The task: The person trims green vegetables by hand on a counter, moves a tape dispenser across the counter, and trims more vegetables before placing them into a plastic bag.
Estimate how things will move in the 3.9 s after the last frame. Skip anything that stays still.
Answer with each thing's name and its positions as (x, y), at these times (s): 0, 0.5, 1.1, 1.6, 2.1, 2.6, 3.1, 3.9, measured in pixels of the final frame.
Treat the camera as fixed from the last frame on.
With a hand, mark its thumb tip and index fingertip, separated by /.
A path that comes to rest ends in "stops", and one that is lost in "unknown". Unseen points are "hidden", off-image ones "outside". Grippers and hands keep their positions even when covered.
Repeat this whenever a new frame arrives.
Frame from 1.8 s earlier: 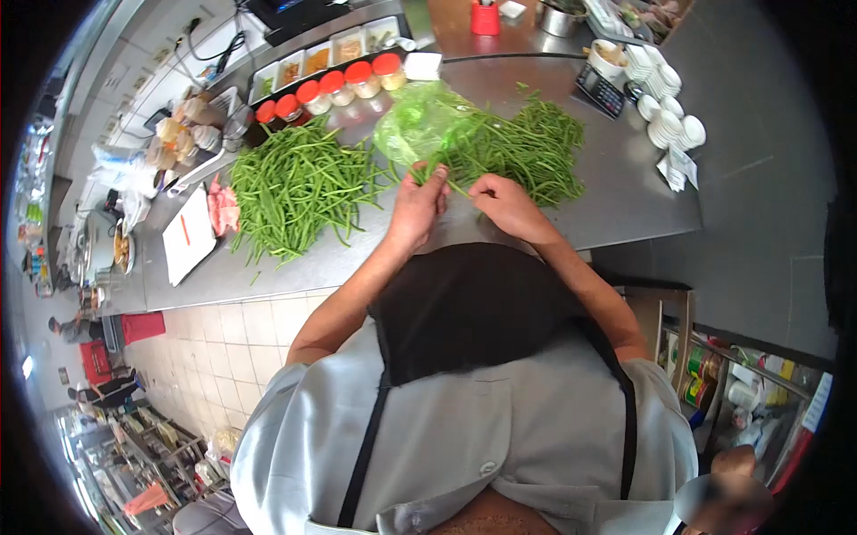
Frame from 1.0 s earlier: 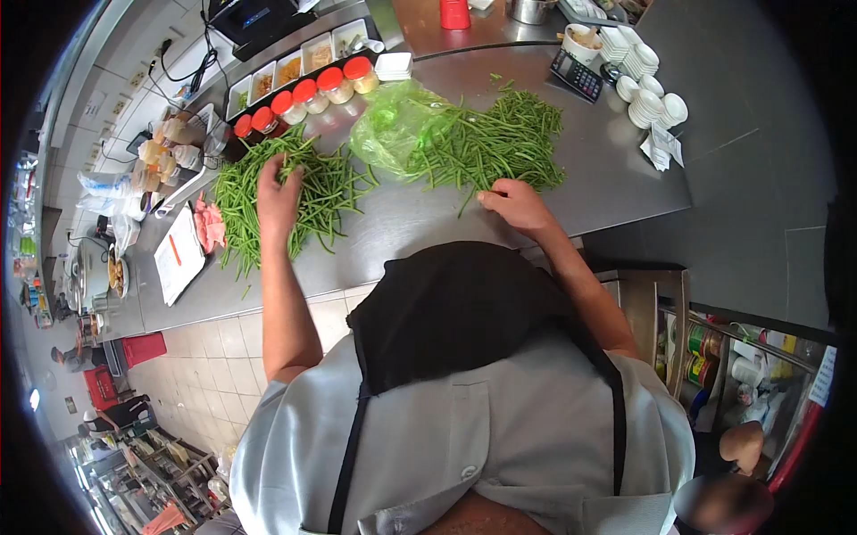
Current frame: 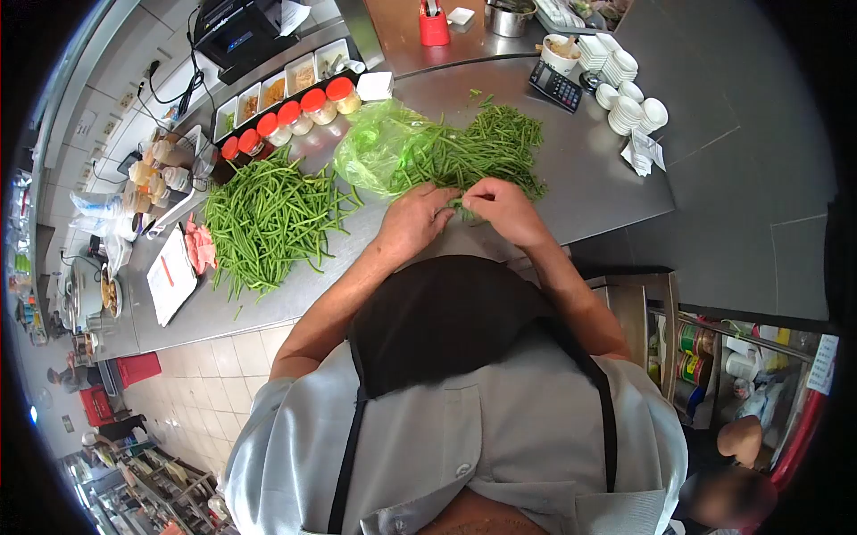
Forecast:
small handful of green beans: (457, 205) (450, 214) (423, 195) (430, 208) (411, 203) (444, 194) (460, 198) (441, 198)
left hand: (449, 210)/(455, 190) (445, 220)/(451, 210) (401, 185)/(415, 185) (422, 203)/(436, 202) (405, 192)/(416, 195) (459, 196)/(459, 190) (464, 197)/(462, 200) (440, 193)/(442, 194)
right hand: (468, 202)/(467, 202) (458, 220)/(459, 228) (452, 204)/(450, 197) (467, 194)/(465, 199) (503, 196)/(503, 190) (518, 193)/(518, 191) (479, 184)/(476, 181) (458, 189)/(454, 185)

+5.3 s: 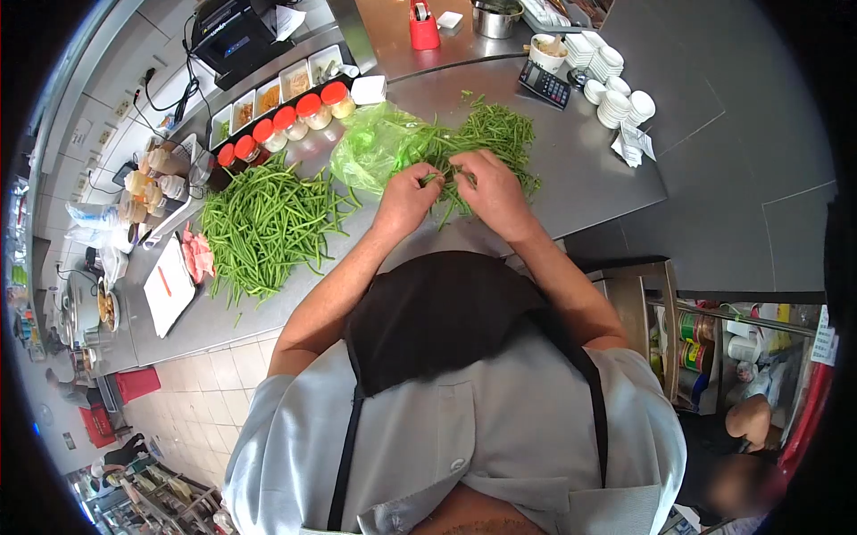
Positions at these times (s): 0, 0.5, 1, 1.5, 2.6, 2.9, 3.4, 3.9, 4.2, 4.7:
small handful of green beans: (437, 175) (419, 172) (413, 182) (423, 203) (461, 184) (424, 176) (438, 200) (376, 208) hidden hidden
left hand: (440, 182)/(439, 182) (424, 166)/(426, 170) (420, 171)/(421, 174) (423, 179)/(434, 184) (467, 188)/(463, 187) (435, 174)/(439, 181) (442, 202)/(438, 200) (383, 212)/(385, 204) (302, 204)/(291, 182) (450, 213)/(434, 190)
right hand: (458, 179)/(456, 166) (457, 177)/(456, 172) (449, 207)/(448, 203) (519, 165)/(528, 168) (473, 170)/(478, 169) (475, 177)/(469, 179) (466, 205)/(468, 200) (457, 219)/(463, 229) (494, 208)/(498, 198) (483, 191)/(482, 167)

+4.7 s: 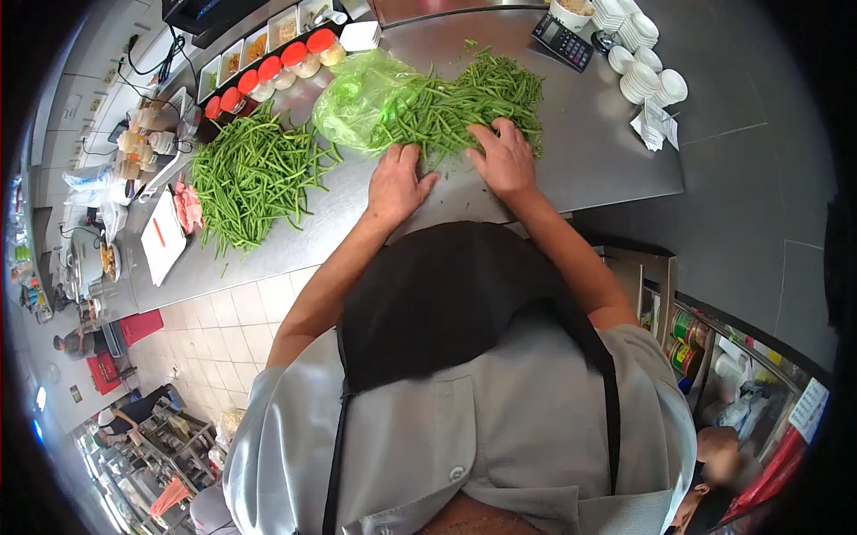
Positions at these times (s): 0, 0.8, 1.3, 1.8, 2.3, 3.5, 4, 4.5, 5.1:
small handful of green beans: hidden hidden hidden (420, 133) (430, 139) (450, 154) (447, 146) (435, 156) (429, 170)
loose heap of untrimmed green beans: (453, 120) (481, 93) (472, 98) stops
left hand: (433, 176)/(416, 149) (452, 147)/(447, 138) (445, 156)/(444, 151) (399, 124)/(408, 125) (405, 126)/(415, 125) (453, 157)/(448, 157) (458, 152)/(454, 154) (435, 134)/(439, 137) (422, 147)/(428, 148)
right hand: (473, 154)/(473, 128) (510, 115)/(509, 101) (475, 144)/(476, 140) (478, 136)/(475, 131) (463, 160)/(465, 158) (474, 148)/(474, 144) (468, 138)/(471, 142) (458, 152)/(456, 155) (456, 157)/(462, 151)

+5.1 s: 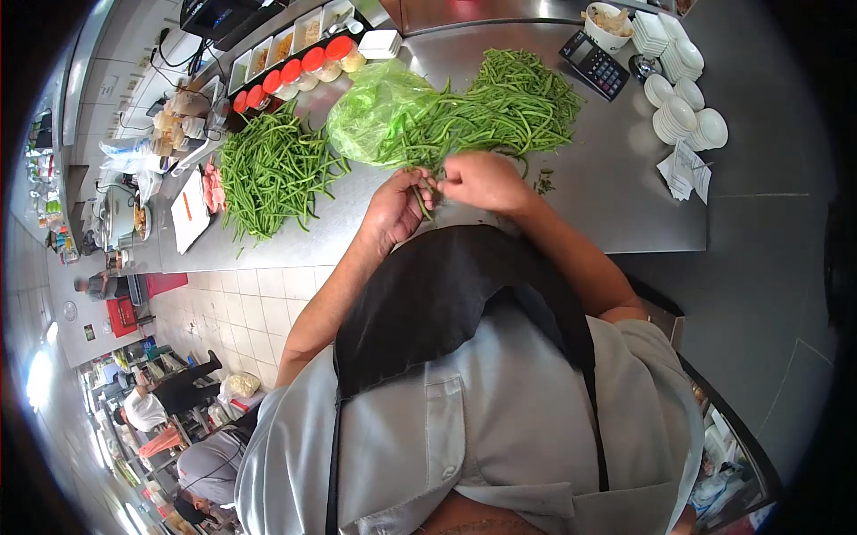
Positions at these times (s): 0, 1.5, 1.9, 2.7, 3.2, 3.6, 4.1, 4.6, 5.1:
small handful of green beans: (422, 197) (446, 181) (427, 165) (413, 208) (412, 211) (410, 202) (427, 179) (431, 183) (405, 169)
left hand: (419, 171)/(425, 173) (451, 170)/(459, 181) (423, 157)/(433, 160) (408, 192)/(418, 196) (404, 188)/(414, 190) (409, 181)/(417, 181) (441, 182)/(442, 174) (433, 186)/(433, 181) (394, 161)/(404, 158)
right hand: (450, 186)/(458, 181) (470, 135)/(464, 132) (456, 179)/(454, 177) (431, 229)/(438, 223) (452, 161)/(455, 159) (451, 169)/(451, 163) (450, 176)/(447, 159) (450, 174)/(450, 176) (447, 181)/(443, 177)

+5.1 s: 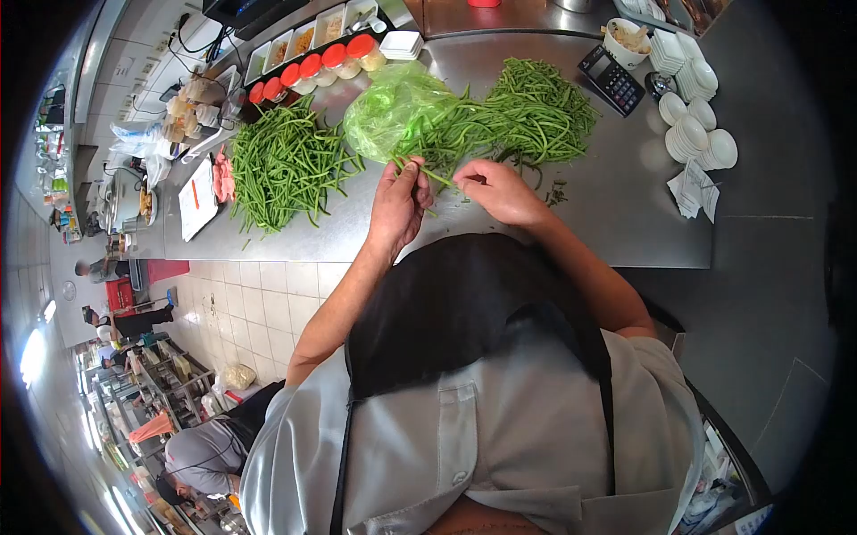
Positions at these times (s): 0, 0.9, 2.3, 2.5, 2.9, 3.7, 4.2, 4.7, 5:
small handful of green beans: (422, 171) (293, 148) hidden hidden hidden hidden hidden hidden hidden
small handful of green beans: hidden hidden (406, 162) (394, 175) (397, 187) (429, 161) (391, 156) (414, 162) (407, 195)
left hand: (412, 163)/(421, 160) (296, 143)/(298, 139) (387, 159)/(397, 155) (393, 173)/(399, 178) (397, 185)/(402, 187) (417, 154)/(429, 156) (381, 145)/(390, 147) (405, 151)/(412, 155) (392, 175)/(403, 177)
right hand: (463, 186)/(459, 181) (470, 179)/(472, 176) (430, 159)/(429, 166) (414, 138)/(418, 132) (461, 159)/(455, 150) (458, 162)/(454, 159) (445, 175)/(444, 173) (441, 183)/(442, 180) (440, 206)/(441, 209)

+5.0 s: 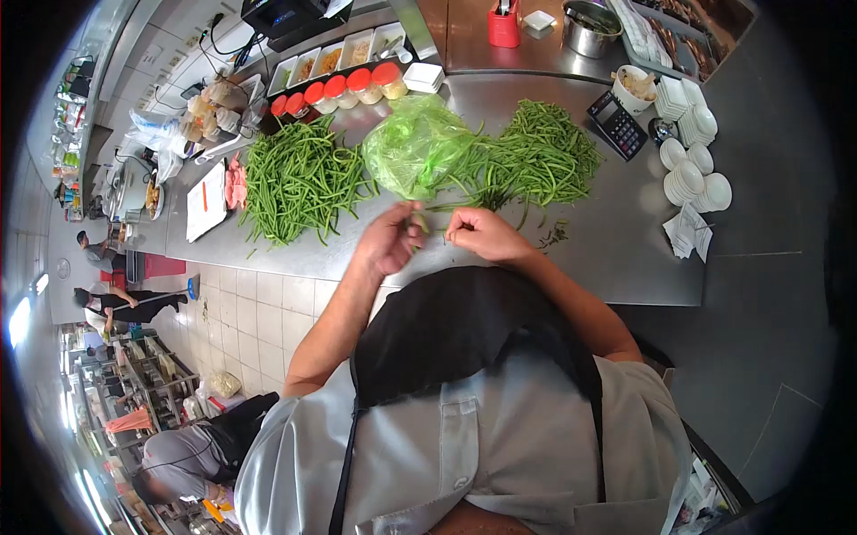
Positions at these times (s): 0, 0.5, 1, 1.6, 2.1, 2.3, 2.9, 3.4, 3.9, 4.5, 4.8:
translucent green plastic bag: (415, 144) (415, 144) (414, 141) (431, 151) (460, 127) (474, 121) (490, 120) (426, 105) (417, 147) (428, 84) (442, 126)
loose heap of untrimmed green beans: (508, 174) (508, 174) (508, 174) (508, 174) (508, 174) (508, 174) (508, 174) (508, 174) (508, 174) (450, 219) (413, 206)
left hand: (407, 203)/(417, 206) (431, 189)/(429, 168) (433, 155)/(426, 130) (422, 122)/(418, 117) (444, 103)/(449, 87) (458, 101)/(465, 84) (469, 91)/(477, 80) (377, 53)/(383, 53) (407, 165)/(384, 141) (387, 95)/(381, 82) (403, 175)/(398, 148)
right hand: (450, 236)/(450, 239) (491, 160)/(488, 150) (496, 165)/(491, 153) (452, 128)/(460, 105) (500, 112)/(494, 107) (507, 107)/(497, 104) (538, 87)/(521, 86) (524, 152)/(524, 143) (507, 167)/(514, 158) (494, 183)/(499, 171) (490, 186)/(492, 165)

